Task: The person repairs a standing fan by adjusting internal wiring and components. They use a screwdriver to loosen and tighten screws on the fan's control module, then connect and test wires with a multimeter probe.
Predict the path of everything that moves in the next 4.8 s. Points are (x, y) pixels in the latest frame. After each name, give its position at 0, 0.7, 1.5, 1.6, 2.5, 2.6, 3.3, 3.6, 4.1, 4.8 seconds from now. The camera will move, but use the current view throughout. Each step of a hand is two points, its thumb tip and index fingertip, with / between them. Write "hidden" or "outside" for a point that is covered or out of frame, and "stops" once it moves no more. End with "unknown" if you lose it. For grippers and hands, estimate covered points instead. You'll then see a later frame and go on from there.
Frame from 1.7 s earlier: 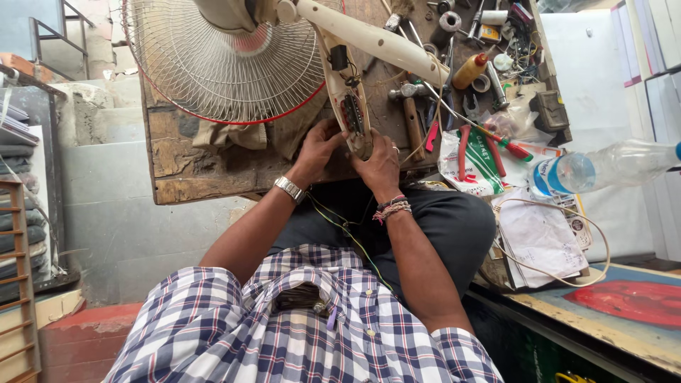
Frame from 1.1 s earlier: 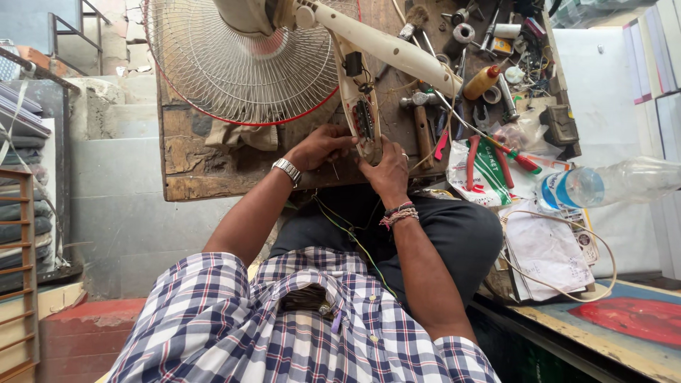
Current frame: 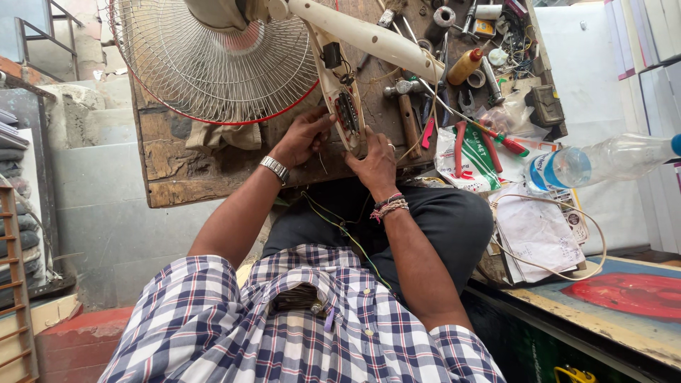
cream fan control panel housing with switches: (343, 100) (252, 102) outside outside (224, 23) (227, 21) (232, 12) (235, 15) (243, 18) (274, 26)
left hand: (343, 109)/(345, 99) (255, 107)/(270, 86) outside outside (195, 20)/(224, 8) (198, 20)/(226, 11) (205, 7)/(236, 7) (210, 12)/(237, 7) (217, 17)/(245, 16) (271, 47)/(287, 50)
right hand: (336, 147)/(364, 114) (254, 156)/(286, 113) (224, 76)/(271, 14) (228, 84)/(275, 23) (235, 122)/(278, 67) (236, 121)/(280, 65) (242, 110)/(284, 56) (244, 112)/(287, 58) (251, 114)/(291, 61) (275, 110)/(311, 67)

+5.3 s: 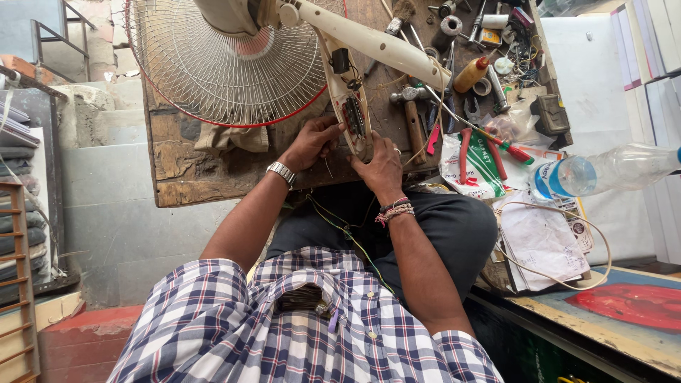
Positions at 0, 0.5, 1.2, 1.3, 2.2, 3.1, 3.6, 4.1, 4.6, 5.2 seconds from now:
cream fan control panel housing with switches: (350, 105) (357, 106) (352, 109) (353, 106) (351, 111) (347, 117) (342, 120) (339, 104) stops
left hand: (352, 118)/(358, 120) (357, 116)/(362, 116) (352, 120)/(358, 120) (352, 118)/(358, 119) (352, 127)/(358, 126) (349, 136)/(354, 135) (345, 139)/(351, 138) (342, 125)/(348, 122) stops

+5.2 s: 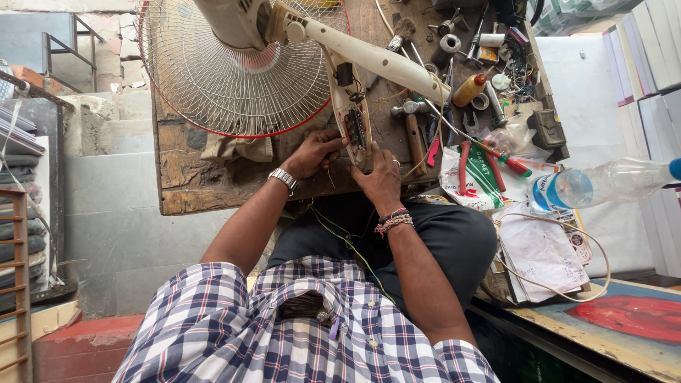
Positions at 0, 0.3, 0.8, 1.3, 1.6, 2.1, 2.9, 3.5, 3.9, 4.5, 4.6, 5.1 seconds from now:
cream fan control panel housing with switches: (352, 117) (352, 118) (354, 118) (355, 117) (352, 116) (354, 107) (352, 102) (354, 101) (344, 91) (337, 93) (337, 93) (337, 88)
left hand: (355, 136)/(360, 135) (354, 138)/(360, 137) (357, 137)/(361, 136) (358, 134)/(363, 134) (353, 135)/(360, 132) (356, 126)/(362, 127) (355, 121)/(360, 123) (354, 119)/(362, 118) (342, 115)/(352, 112) (337, 119)/(348, 116) (337, 120)/(349, 115) (336, 114)/(350, 111)
right hand: (346, 165)/(375, 136) (346, 167)/(374, 138) (347, 166)/(375, 137) (347, 164)/(376, 135) (343, 163)/(373, 134) (346, 157)/(376, 127) (345, 154)/(374, 122) (349, 150)/(375, 122) (339, 142)/(365, 117) (331, 145)/(359, 117) stops

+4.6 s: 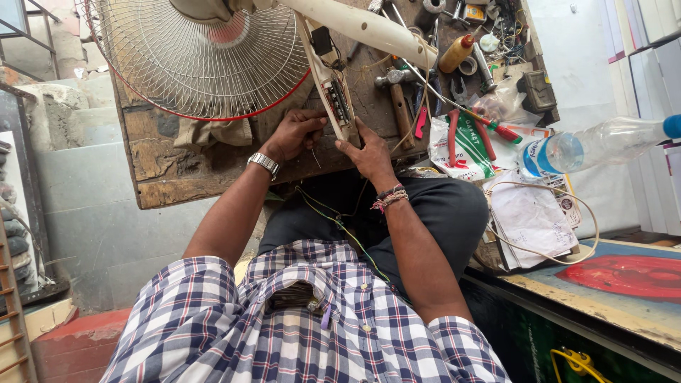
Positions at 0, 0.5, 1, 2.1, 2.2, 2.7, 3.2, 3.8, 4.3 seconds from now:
cream fan control panel housing with switches: (332, 89) (332, 85) (339, 84) (344, 78) stops
left hand: (333, 115)/(344, 109) (333, 111)/(345, 106) (339, 110)/(351, 105) (346, 104)/(357, 97) (348, 104)/(360, 96) (346, 106)/(359, 98) (347, 104)/(358, 96) (350, 96)/(359, 90) (346, 96)/(355, 91)
right hand: (329, 139)/(353, 109) (329, 136)/(354, 107) (336, 138)/(359, 107) (340, 133)/(366, 102) stops

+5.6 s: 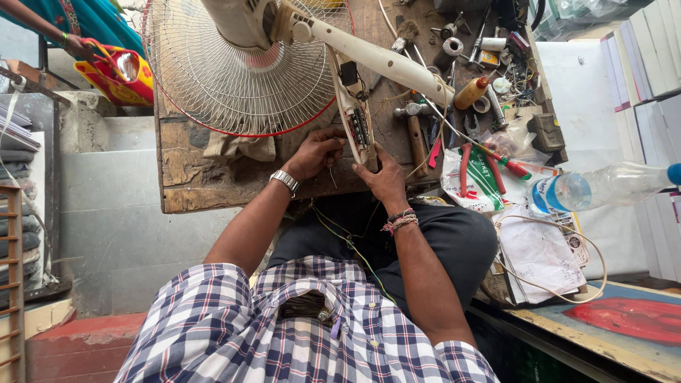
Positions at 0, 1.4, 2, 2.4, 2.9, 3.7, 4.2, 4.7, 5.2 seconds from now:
cream fan control panel housing with switches: (354, 116) (329, 124) (321, 127) (321, 128) (320, 128) (320, 130) (320, 131) (320, 132) (317, 126)
left hand: (353, 133)/(361, 129) (346, 160)/(335, 131) (339, 159)/(322, 133) (338, 158)/(321, 134) (338, 159)/(321, 135) (337, 163)/(321, 137) (337, 162)/(321, 137) (338, 161)/(321, 136) (337, 158)/(321, 131)
right hand: (348, 162)/(371, 135) (325, 170)/(357, 138) (320, 167)/(344, 142) (316, 168)/(341, 144) (315, 171)/(339, 146) (315, 174)/(339, 148) (315, 173)/(340, 148) (314, 173)/(338, 147) (314, 171)/(338, 143)

